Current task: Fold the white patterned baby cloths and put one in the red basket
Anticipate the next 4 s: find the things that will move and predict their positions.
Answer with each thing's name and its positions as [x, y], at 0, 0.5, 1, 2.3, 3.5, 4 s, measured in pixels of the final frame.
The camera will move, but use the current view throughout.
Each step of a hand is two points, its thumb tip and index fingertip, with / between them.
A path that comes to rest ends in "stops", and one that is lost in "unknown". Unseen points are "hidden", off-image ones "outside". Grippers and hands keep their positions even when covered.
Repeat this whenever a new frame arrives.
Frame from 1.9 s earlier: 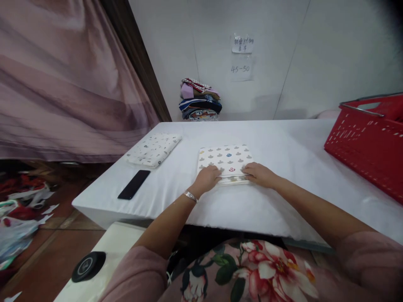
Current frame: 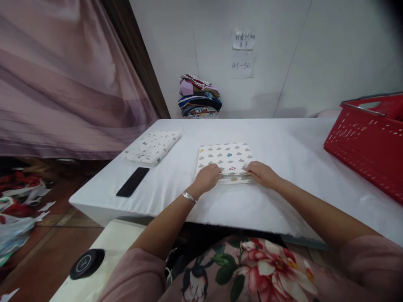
left hand: [221, 175]/[220, 177] [222, 181]/[223, 177] [219, 182]/[219, 181] [224, 181]/[223, 183] [207, 182]/[204, 184] [227, 176]/[225, 165]
right hand: [247, 172]/[246, 175] [247, 177]/[244, 177] [248, 179]/[245, 180] [248, 179]/[244, 180] [253, 182]/[246, 182] [230, 164]/[225, 158]

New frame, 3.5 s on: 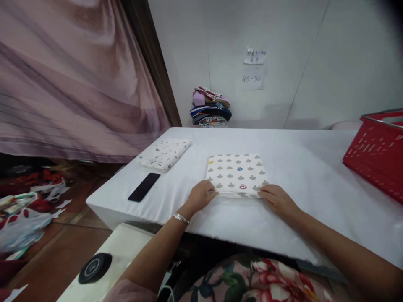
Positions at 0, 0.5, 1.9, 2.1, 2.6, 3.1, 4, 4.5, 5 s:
white cloth with grey mouse print: [237, 174] [234, 171] [237, 173] [237, 173] [245, 172] [244, 169] stops
left hand: [216, 192]/[213, 193] [237, 187]/[236, 175] [226, 172]/[223, 164] [222, 169]/[217, 162] [227, 177]/[217, 168] [243, 189]/[242, 186] [244, 191]/[245, 191] stops
right hand: [265, 195]/[257, 195] [242, 175]/[236, 168] [250, 166]/[252, 159] [257, 177]/[261, 168] [272, 172]/[274, 165] [273, 179]/[270, 178] [269, 182]/[262, 182] stops

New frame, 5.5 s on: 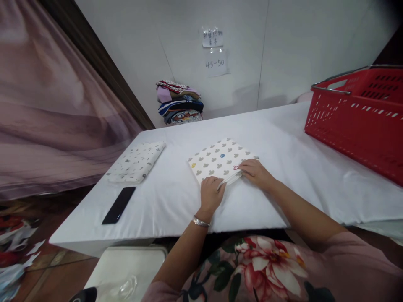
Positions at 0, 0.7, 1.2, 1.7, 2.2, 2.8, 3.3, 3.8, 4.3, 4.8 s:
right hand: [243, 172]/[236, 169] [243, 169]/[238, 170] [244, 175]/[237, 171] [243, 172]/[237, 170] [242, 171]/[237, 171] [244, 174]/[237, 170] [242, 172]/[237, 170] [244, 173]/[236, 170] [253, 153]/[255, 160] [249, 157]/[252, 160]

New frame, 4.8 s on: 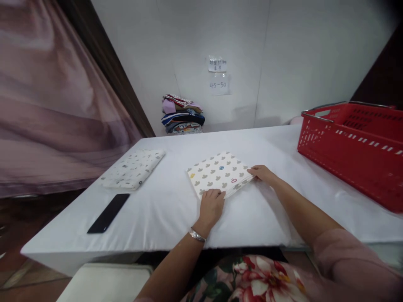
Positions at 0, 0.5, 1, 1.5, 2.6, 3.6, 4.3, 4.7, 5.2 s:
left hand: [222, 199]/[226, 194] [190, 179]/[188, 178] [192, 171]/[187, 172] [191, 172]/[187, 170] [204, 187]/[192, 177] [224, 192]/[224, 192] stops
right hand: [247, 170]/[249, 174] [235, 162]/[238, 166] [225, 153]/[227, 155] [223, 152]/[224, 153] [238, 166]/[241, 164] [246, 175]/[240, 175] stops

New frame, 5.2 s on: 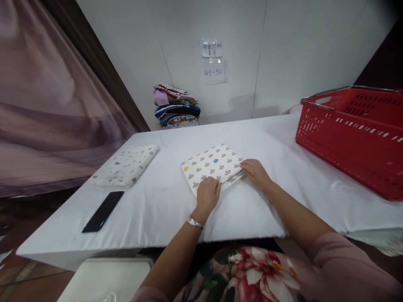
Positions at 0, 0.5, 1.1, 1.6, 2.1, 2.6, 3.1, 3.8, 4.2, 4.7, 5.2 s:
left hand: [219, 184]/[220, 187] [221, 187]/[221, 189] [222, 186]/[223, 188] [223, 179]/[222, 179] [231, 194]/[229, 177] [229, 189]/[225, 179] [216, 184]/[211, 174] [197, 167]/[192, 161] [198, 167]/[192, 161] [198, 167]/[191, 161] [192, 167]/[179, 164]
right hand: [243, 169]/[238, 169] [244, 172]/[240, 172] [245, 170]/[240, 171] [245, 171]/[239, 172] [234, 168]/[229, 165] [226, 171]/[227, 163] [215, 157]/[217, 148] [220, 161]/[221, 153] [212, 156]/[214, 147] [212, 157]/[214, 150] [240, 160]/[240, 158]

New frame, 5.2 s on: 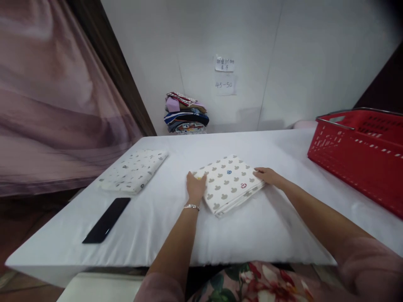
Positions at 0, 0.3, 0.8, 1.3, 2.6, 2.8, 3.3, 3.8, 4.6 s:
left hand: [205, 176]/[191, 171] [201, 167]/[195, 158] [240, 193]/[241, 189] [240, 193]/[241, 191] [221, 196]/[221, 196] [199, 198]/[201, 196] [195, 199]/[195, 196] [208, 198]/[211, 194] [213, 201]/[213, 197]
right hand: [254, 172]/[253, 169] [252, 182]/[249, 183] [261, 188]/[258, 186] [257, 193]/[255, 186] [258, 195]/[254, 192] [259, 195]/[254, 192] [257, 194]/[252, 192] [247, 193]/[242, 191] [249, 196]/[243, 193]

